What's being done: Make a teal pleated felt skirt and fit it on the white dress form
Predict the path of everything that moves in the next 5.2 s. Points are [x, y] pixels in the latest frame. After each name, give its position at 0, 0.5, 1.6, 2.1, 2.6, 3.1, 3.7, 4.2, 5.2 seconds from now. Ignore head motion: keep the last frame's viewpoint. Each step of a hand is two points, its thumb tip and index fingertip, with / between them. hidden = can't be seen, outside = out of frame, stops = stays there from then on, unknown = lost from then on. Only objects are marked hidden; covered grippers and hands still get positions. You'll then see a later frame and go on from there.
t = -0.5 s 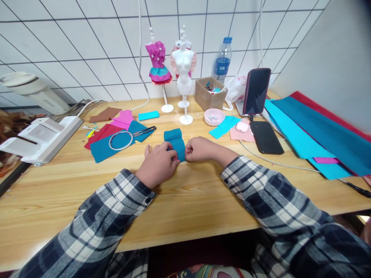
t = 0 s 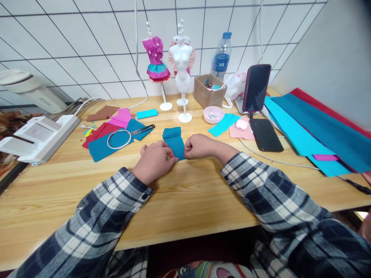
long teal felt strip: [174, 142] [175, 142] [176, 138] [272, 222] [192, 172] [187, 174] [186, 173] stops
left hand: [177, 158]/[172, 161] [177, 157]/[165, 150] [177, 153]/[177, 156] [153, 127]/[160, 134] [185, 149]/[184, 149] [180, 146]/[181, 147] [176, 148]/[182, 152] [176, 147]/[182, 150] [176, 145]/[178, 145]
right hand: [189, 157]/[189, 158] [189, 153]/[188, 147] [185, 156]/[181, 151] [218, 159]/[209, 162] [186, 147]/[186, 148] [186, 146]/[185, 146] [187, 146]/[186, 148] [188, 145]/[184, 143] [217, 137]/[216, 137]

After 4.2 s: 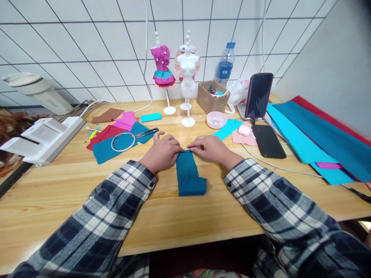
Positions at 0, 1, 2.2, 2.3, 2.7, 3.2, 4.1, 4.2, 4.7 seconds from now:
left hand: [179, 151]/[185, 154] [180, 149]/[181, 149] [184, 149]/[184, 150] [184, 148]/[185, 150] [184, 148]/[185, 150] [184, 149]/[186, 151] [188, 149]/[188, 151] stops
right hand: [191, 149]/[188, 147] [220, 142]/[220, 142] [204, 141]/[202, 143] [198, 144]/[196, 144] [191, 148]/[188, 145] [193, 148]/[190, 148] [194, 151]/[187, 150] [193, 151]/[187, 150] [193, 152]/[184, 149]

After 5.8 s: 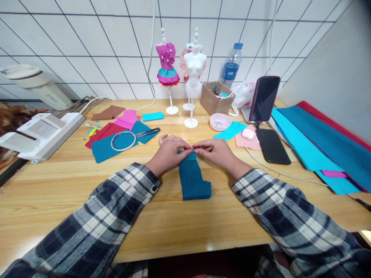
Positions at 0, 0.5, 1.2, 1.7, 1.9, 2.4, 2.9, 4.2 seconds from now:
long teal felt strip: [192, 178] [193, 176] [191, 173] [192, 174] [192, 174] [192, 173] [192, 173] [190, 140]
left hand: [191, 150]/[191, 152] [188, 148]/[188, 150] [185, 146]/[186, 148] [185, 146]/[187, 148] [183, 146]/[185, 149] [180, 150]/[188, 155] [185, 145]/[188, 138] [197, 171]/[195, 158]
right hand: [195, 150]/[192, 148] [196, 149]/[196, 149] [197, 142]/[195, 140] [195, 147]/[194, 146] [197, 147]/[196, 148] [205, 148]/[196, 151] [195, 149]/[195, 149] [197, 158]/[196, 159]

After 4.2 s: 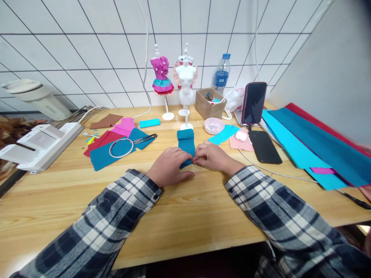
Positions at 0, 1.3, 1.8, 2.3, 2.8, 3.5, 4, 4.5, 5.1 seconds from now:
long teal felt strip: [186, 144] [186, 145] [187, 146] [188, 144] [188, 144] [187, 143] [187, 143] [187, 142] [283, 235]
left hand: [194, 174]/[191, 162] [184, 163]/[184, 165] [183, 162]/[182, 163] [191, 166]/[192, 167] [190, 162]/[190, 166] [188, 157]/[188, 161] [187, 156]/[188, 160] [188, 157]/[187, 158] [169, 136]/[176, 143]
right hand: [194, 162]/[193, 163] [197, 164]/[195, 161] [200, 164]/[198, 165] [201, 164]/[198, 165] [200, 160]/[196, 161] [197, 158]/[193, 154] [196, 156]/[193, 155] [196, 156]/[193, 154] [259, 186]/[241, 185]

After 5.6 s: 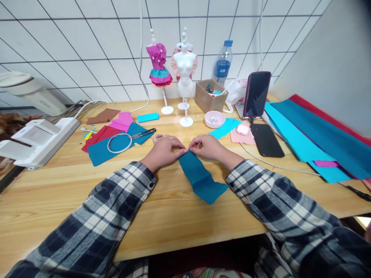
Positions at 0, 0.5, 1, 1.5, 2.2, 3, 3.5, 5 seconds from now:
long teal felt strip: [201, 178] [200, 181] [201, 180] [201, 179] [190, 175] [188, 176] [187, 175] [188, 161]
left hand: [187, 150]/[185, 151] [186, 148]/[184, 149] [184, 149]/[185, 151] [182, 149]/[184, 152] [182, 147]/[183, 150] [178, 149]/[184, 153] [178, 146]/[185, 146] [186, 149]/[185, 137]
right hand: [192, 149]/[190, 150] [190, 148]/[189, 149] [193, 146]/[191, 147] [195, 146]/[193, 147] [195, 146]/[193, 147] [198, 149]/[195, 152] [193, 148]/[193, 148] [198, 133]/[195, 134]

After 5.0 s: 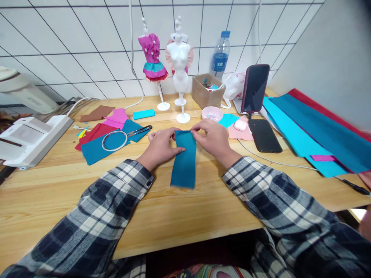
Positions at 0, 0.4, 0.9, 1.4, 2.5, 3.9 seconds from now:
long teal felt strip: [185, 158] [175, 136] [178, 136] [177, 137] [177, 138] [183, 131]
left hand: [183, 146]/[181, 134] [153, 126]/[154, 121] [183, 155]/[181, 155] [181, 155]/[180, 158] [178, 155]/[176, 152] [182, 155]/[183, 148]
right hand: [194, 129]/[191, 131] [188, 150]/[189, 153] [193, 152]/[191, 153] [192, 153]/[191, 154] [191, 153]/[194, 153] [188, 151]/[185, 153]

